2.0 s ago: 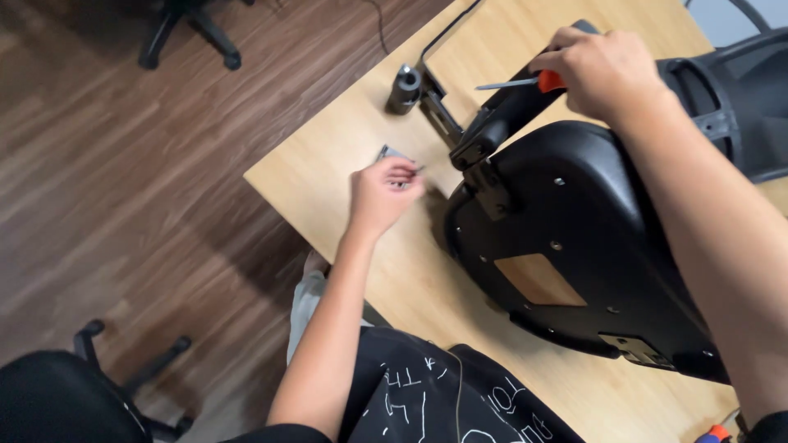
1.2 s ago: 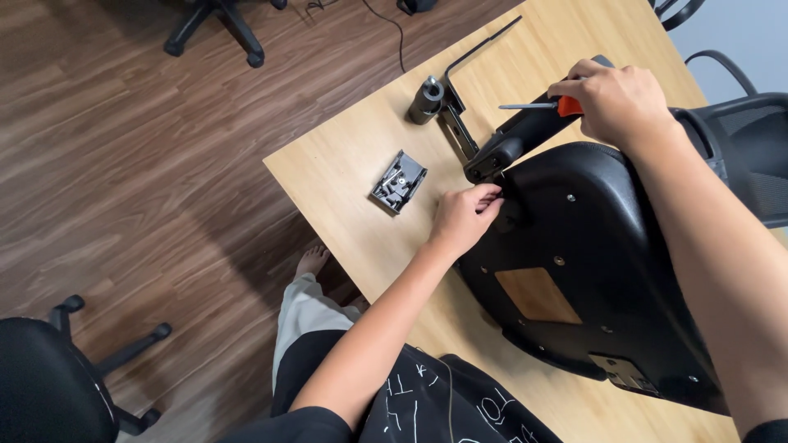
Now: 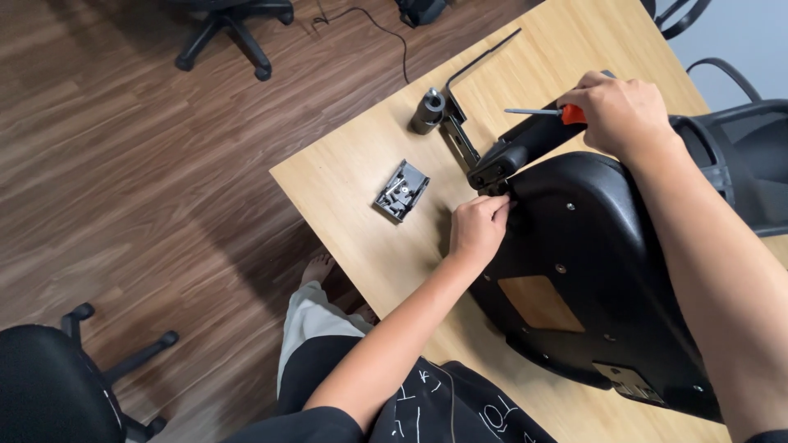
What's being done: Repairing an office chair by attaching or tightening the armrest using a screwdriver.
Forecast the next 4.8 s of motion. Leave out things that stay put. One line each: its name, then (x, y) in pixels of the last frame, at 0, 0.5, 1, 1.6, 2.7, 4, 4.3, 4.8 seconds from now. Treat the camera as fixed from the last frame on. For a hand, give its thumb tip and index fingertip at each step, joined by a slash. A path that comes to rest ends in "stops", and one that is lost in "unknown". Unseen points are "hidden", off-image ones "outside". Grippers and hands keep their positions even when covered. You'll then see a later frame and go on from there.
left hand: (506, 203)/(509, 195) (505, 202)/(506, 186) (507, 208)/(501, 190) (505, 201)/(502, 192) (416, 194)/(414, 184) (429, 194)/(428, 195) (476, 218)/(472, 214) (482, 216)/(484, 205)

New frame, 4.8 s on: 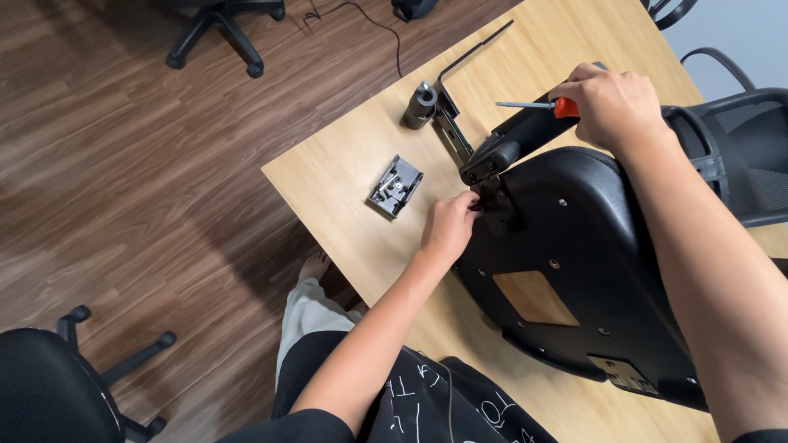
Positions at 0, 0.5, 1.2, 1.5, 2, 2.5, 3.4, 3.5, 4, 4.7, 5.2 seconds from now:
left hand: (477, 210)/(479, 198) (480, 206)/(479, 201) (475, 206)/(478, 200) (473, 214)/(482, 201) (474, 211)/(483, 207) (474, 210)/(479, 201) (479, 206)/(470, 195) (479, 206)/(474, 198) (477, 201)/(473, 185) (542, 101)/(541, 118) (539, 83)/(544, 85)

